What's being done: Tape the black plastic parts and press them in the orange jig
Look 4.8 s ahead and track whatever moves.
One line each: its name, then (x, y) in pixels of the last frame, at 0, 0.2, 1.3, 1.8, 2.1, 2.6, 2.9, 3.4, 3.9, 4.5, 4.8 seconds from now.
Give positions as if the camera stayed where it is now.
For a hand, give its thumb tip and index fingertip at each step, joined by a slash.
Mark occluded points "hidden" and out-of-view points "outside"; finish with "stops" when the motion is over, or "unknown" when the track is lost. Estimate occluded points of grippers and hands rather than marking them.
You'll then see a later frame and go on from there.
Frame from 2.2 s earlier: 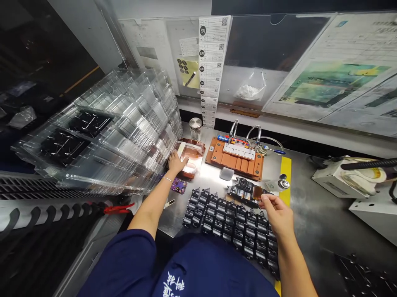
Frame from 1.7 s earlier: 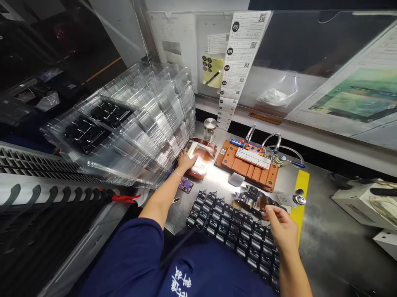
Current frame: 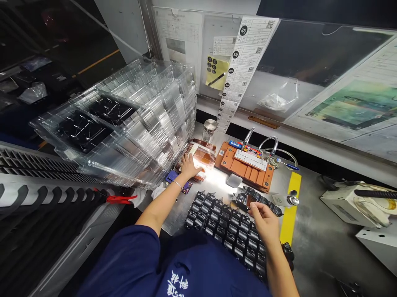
amber tape strip: (249, 201) (250, 203) (256, 197) (265, 196) (258, 191) (258, 169) (252, 166) (253, 162) stops
left hand: (200, 167)/(191, 154) (185, 157)/(186, 152) (261, 180)/(261, 180) unknown
right hand: (250, 204)/(250, 206) (250, 204)/(250, 206) (259, 207)/(251, 207) (272, 205)/(263, 205) (265, 202)/(258, 201) (278, 174)/(275, 177) (267, 170)/(267, 173) (266, 169)/(267, 173) (266, 171)/(266, 173) (265, 169)/(267, 176) (259, 203)/(256, 194)

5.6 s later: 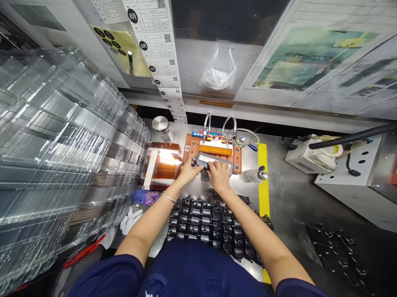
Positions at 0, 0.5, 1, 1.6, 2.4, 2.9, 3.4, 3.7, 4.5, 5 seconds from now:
long black plastic part: (213, 162) (218, 150) (217, 150) (216, 149) (177, 186) (170, 192) (192, 192) (182, 195) (190, 190) (185, 192)
folded white wiping cloth: (205, 176) (205, 176) (205, 176) (205, 176) (206, 178) (200, 180) (220, 193) (278, 183) (198, 213) (220, 178)
left hand: (204, 165)/(197, 158) (204, 157)/(205, 151) (203, 157)/(208, 153) (202, 151)/(197, 146) (170, 208)/(163, 202) (147, 233)/(158, 218) (174, 230)/(178, 220) (171, 228)/(174, 214) (178, 228)/(179, 212) (170, 242)/(172, 222)
right hand: (208, 170)/(207, 162) (228, 162)/(232, 158) (250, 148)/(251, 147) (231, 153)/(234, 145) (200, 200)/(199, 194) (189, 193)/(196, 188) (214, 209)/(217, 197) (276, 189)/(279, 183) (205, 232)/(200, 223) (216, 194)/(216, 182)

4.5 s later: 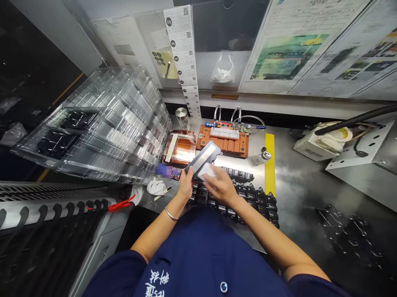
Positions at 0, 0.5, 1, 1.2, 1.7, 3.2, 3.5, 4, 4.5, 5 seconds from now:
long black plastic part: (202, 160) (198, 160) (87, 78) (112, 94) (122, 90) stops
folded white wiping cloth: (208, 172) (227, 150) (218, 159) (217, 163) (222, 160) stops
flat cream bar: (171, 148) (171, 148) (171, 148) (171, 148) (171, 148) (199, 146) (200, 143) stops
left hand: (193, 166)/(194, 166) (188, 168)/(189, 168) (70, 97)/(50, 86) (100, 98)/(91, 86) (172, 158)/(170, 150) (175, 153)/(177, 149) (176, 153)/(176, 148) (169, 154)/(169, 149) (168, 150)/(170, 153) (177, 153)/(177, 150)
right hand: (212, 177)/(209, 170) (222, 157)/(223, 150) (215, 161)/(220, 157) (213, 161)/(217, 156) (183, 150)/(182, 152) (194, 150)/(196, 150) (197, 151)/(199, 151) (180, 162)/(179, 157) (189, 158)/(184, 155) (175, 150)/(175, 149)

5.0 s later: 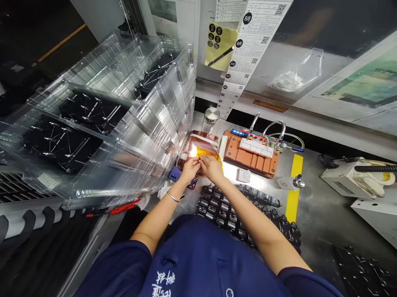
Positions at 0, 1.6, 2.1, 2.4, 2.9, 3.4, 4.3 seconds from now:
amber tape strip: (208, 156) (268, 176) (274, 184) (289, 184) (298, 182) (289, 183) (261, 149)
blue-handled valve lever: (298, 149) (298, 149) (298, 149) (298, 149) (298, 149) (299, 153) (308, 150)
left hand: (202, 165)/(201, 159) (189, 156)/(190, 155) (206, 165)/(207, 159) (202, 156)/(199, 150) (291, 168)/(292, 167) (296, 155)/(298, 158) (244, 148)/(240, 150)
right hand: (200, 161)/(198, 158) (294, 186)/(293, 187) (290, 193)/(284, 192) (293, 190)/(286, 188) (300, 190)/(290, 191) (291, 190)/(284, 191) (273, 159)/(273, 162)

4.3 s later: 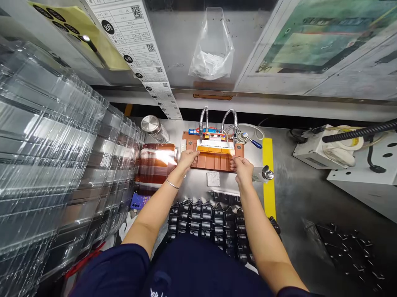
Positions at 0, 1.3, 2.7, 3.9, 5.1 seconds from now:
long black plastic part: (225, 198) (225, 198) (214, 164) (214, 154) (180, 190)
folded white wiping cloth: (213, 179) (213, 179) (213, 179) (213, 179) (201, 183)
left hand: (200, 151)/(196, 155) (199, 149)/(197, 152) (209, 175)/(208, 168) (203, 162)/(195, 153) (165, 218)/(164, 208)
right hand: (232, 157)/(234, 160) (231, 154)/(234, 157) (213, 173)/(210, 165) unknown

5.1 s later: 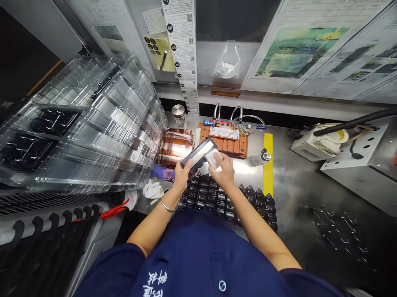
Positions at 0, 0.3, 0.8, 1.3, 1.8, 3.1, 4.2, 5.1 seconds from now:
amber tape strip: hidden hidden hidden hidden hidden (174, 149) (216, 152) (236, 165)
long black plastic part: (198, 156) (199, 155) (199, 162) (185, 155) (73, 87) (93, 85) (93, 85) hidden
folded white wiping cloth: (213, 158) (218, 153) (225, 167) (228, 170) stops
sheet of amber tape strips: (176, 147) (176, 147) (176, 147) (176, 147) (176, 147) (173, 145) (177, 148) (185, 138)
left hand: (192, 159)/(188, 161) (192, 160)/(188, 160) (190, 177)/(190, 168) (166, 172)/(168, 159) (70, 95)/(46, 81) (172, 160)/(175, 158) (165, 153)/(168, 154) (261, 130)/(266, 133)
right hand: (209, 170)/(208, 159) (216, 163)/(217, 153) (226, 161)/(224, 152) (202, 199)/(194, 185) (189, 175)/(187, 169) (171, 157)/(170, 159) (233, 150)/(235, 152) (246, 165)/(240, 166)

